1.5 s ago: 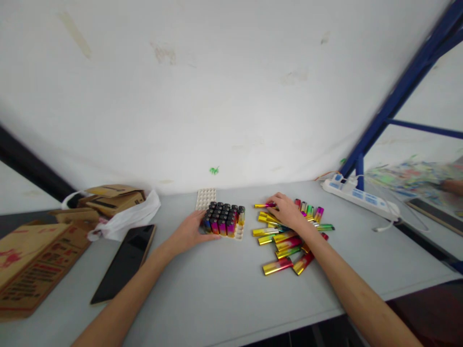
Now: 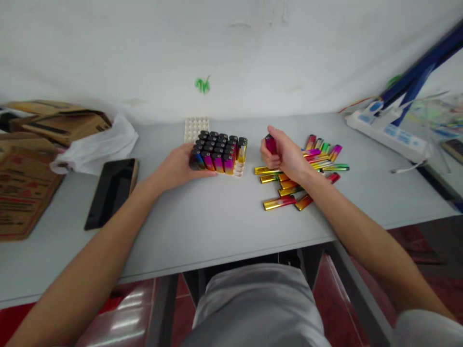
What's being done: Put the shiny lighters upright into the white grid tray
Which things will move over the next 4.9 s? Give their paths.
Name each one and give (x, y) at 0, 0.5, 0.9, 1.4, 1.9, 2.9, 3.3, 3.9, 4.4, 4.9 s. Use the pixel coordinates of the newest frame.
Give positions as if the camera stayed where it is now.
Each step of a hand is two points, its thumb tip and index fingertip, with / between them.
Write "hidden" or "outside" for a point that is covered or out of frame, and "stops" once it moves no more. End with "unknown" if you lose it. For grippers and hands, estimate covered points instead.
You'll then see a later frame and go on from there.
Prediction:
magenta and gold lighter: (271, 146) (271, 147) (269, 149) (272, 144) (273, 138) (242, 145) (236, 139) stops
blue and gold lighter: hidden (293, 147) (293, 147) (293, 147) (293, 147) (293, 147) (293, 147) (290, 134) (269, 142) (263, 149)
right hand: (266, 125)/(269, 153) (260, 137)/(267, 160) (259, 145)/(267, 160) (259, 142)/(265, 159) (260, 137)/(264, 157) (244, 159)/(247, 158) (239, 159)/(252, 162) (285, 140)/(286, 137) (264, 134)/(260, 149) (259, 134)/(260, 158)

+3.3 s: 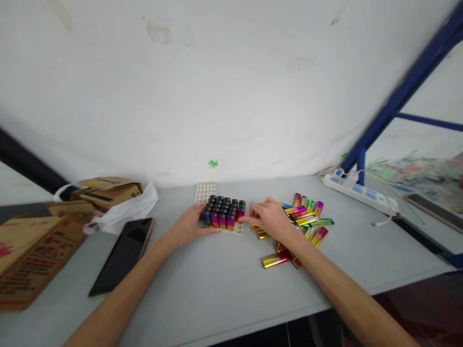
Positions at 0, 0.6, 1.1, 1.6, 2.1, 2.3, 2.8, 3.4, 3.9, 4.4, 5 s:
blue and gold lighter: (285, 205) (280, 194) (263, 204) (258, 209) (258, 210) (258, 210) (258, 207) (242, 216) (241, 221) stops
right hand: (241, 215)/(252, 218) (278, 198)/(279, 195) (259, 197)/(257, 207) (255, 198)/(258, 215) (255, 204)/(259, 215) (254, 202)/(258, 216) (254, 196)/(251, 211) (246, 214)/(247, 214) (243, 222)/(245, 219) (247, 216)/(253, 222) (276, 212)/(276, 212)

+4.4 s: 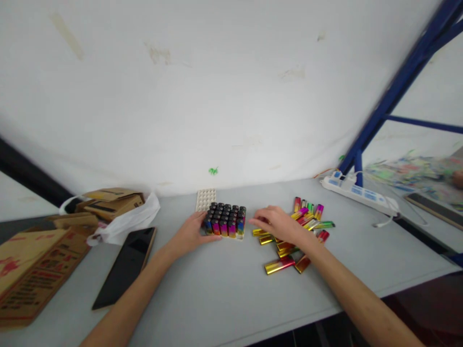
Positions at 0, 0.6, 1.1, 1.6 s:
silver and gold lighter: hidden (283, 216) (269, 202) (261, 206)
right hand: (248, 222)/(255, 227) (277, 217)/(277, 217) (266, 197)/(267, 202) (256, 204)/(261, 213)

